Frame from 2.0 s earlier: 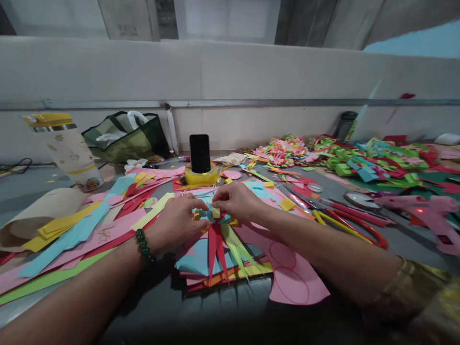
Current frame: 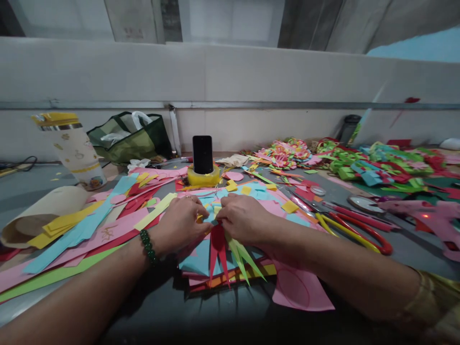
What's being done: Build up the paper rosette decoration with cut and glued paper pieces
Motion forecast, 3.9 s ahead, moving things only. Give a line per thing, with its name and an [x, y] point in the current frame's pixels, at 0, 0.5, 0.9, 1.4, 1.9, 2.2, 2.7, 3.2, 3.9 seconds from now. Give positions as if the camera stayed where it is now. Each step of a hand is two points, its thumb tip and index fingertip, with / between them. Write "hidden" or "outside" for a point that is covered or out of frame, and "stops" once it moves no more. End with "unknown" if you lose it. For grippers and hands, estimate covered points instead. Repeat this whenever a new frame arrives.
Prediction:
left hand: [209, 224]/[209, 224] [217, 226]/[217, 221] [219, 225]/[217, 222] [218, 225]/[215, 224] [217, 226]/[216, 223] [216, 225]/[215, 224] [217, 225]/[215, 224] [215, 225]/[214, 225] [214, 222]/[213, 217]
right hand: [225, 220]/[225, 226] [227, 201]/[222, 203] [220, 207]/[220, 210] [220, 207]/[222, 212] [222, 206]/[221, 208] [229, 207]/[218, 214] [229, 210]/[216, 219] [231, 212]/[218, 223] [219, 216]/[223, 222]

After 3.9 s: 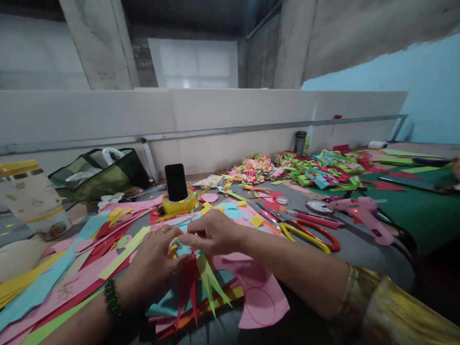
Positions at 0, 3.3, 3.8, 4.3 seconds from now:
paper rosette with ribbon tails: [188, 251] [194, 243] stops
right hand: [184, 242]/[191, 247] [264, 146]/[262, 146] unknown

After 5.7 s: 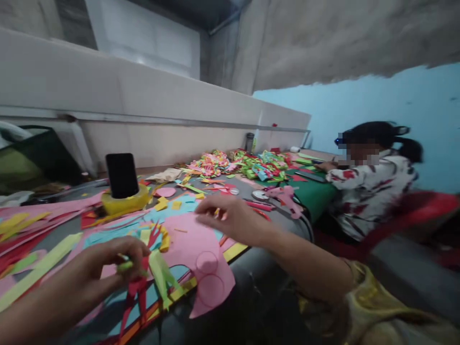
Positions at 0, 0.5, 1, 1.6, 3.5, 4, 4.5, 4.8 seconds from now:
pink hot glue gun: [285, 196] [282, 192] [217, 179] [169, 220] [169, 222] [218, 172] [258, 184] [254, 186]
small green paper piece: [125, 265] [121, 282] [117, 299] [125, 284] [124, 283] [115, 274] [105, 243] [99, 225]
right hand: [202, 215]/[203, 215] [277, 197]/[286, 202] [205, 191]/[211, 198] [164, 232]/[184, 234] [168, 233]/[185, 235] [209, 182]/[222, 189] [252, 189]/[258, 191] [257, 194]/[263, 197]

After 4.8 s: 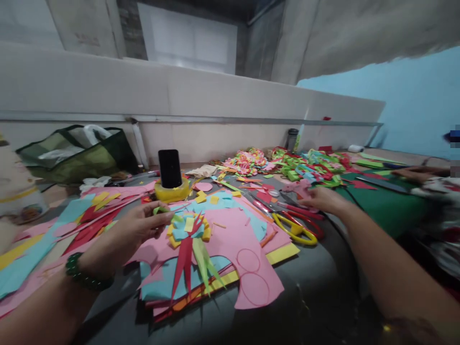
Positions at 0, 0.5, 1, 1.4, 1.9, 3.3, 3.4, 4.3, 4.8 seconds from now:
small green paper piece: [161, 210] [166, 208] [180, 216] [184, 219] [184, 220] [187, 221] stops
left hand: [180, 215]/[168, 218] [181, 210]/[177, 214] [183, 213]/[178, 210] [184, 221]/[184, 218] [184, 223]/[186, 214] [175, 225]/[180, 212] [175, 227]/[180, 212] [175, 229]/[180, 225] [185, 235]/[188, 238]
right hand: [304, 200]/[311, 204] [188, 209]/[191, 209] [189, 221]/[186, 222] [195, 225]/[190, 228] [197, 224]/[191, 227] [203, 224]/[198, 234] [203, 226]/[198, 236] [201, 226]/[191, 234] [205, 214]/[193, 217]

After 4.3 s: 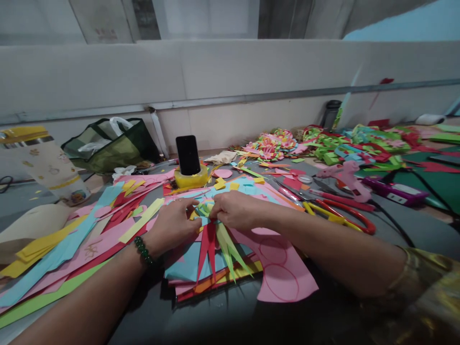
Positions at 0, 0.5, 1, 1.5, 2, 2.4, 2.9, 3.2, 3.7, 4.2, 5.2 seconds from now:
left hand: [195, 217]/[200, 212] [205, 223]/[208, 226] [207, 225]/[207, 228] [206, 226]/[206, 230] [204, 226]/[205, 231] [205, 226]/[206, 231] [201, 207]/[202, 209] [200, 209]/[199, 212] [197, 208]/[197, 210] [198, 209]/[199, 205] [199, 228]/[203, 237]
right hand: [221, 215]/[211, 222] [225, 202]/[213, 205] [212, 205]/[213, 205] [212, 209]/[209, 207] [214, 208]/[209, 208] [214, 209]/[210, 209] [219, 208]/[210, 210] [218, 208]/[208, 208] [218, 209]/[209, 210] [215, 210]/[208, 207] [222, 215]/[211, 223]

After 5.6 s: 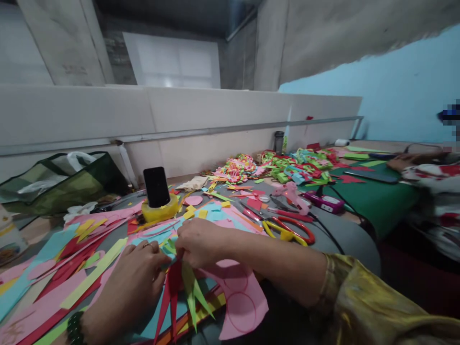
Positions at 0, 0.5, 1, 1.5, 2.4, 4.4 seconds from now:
stack of colored paper sheets: [203, 273] [203, 273] [204, 264] [204, 270] [207, 272] [211, 285]
left hand: [162, 266]/[168, 277] [151, 249]/[156, 247] unknown
right hand: [186, 256]/[183, 258] [221, 264]/[232, 247] [234, 270]/[234, 234] [243, 259]/[244, 232] [235, 223]/[226, 207] [251, 195]/[246, 200]

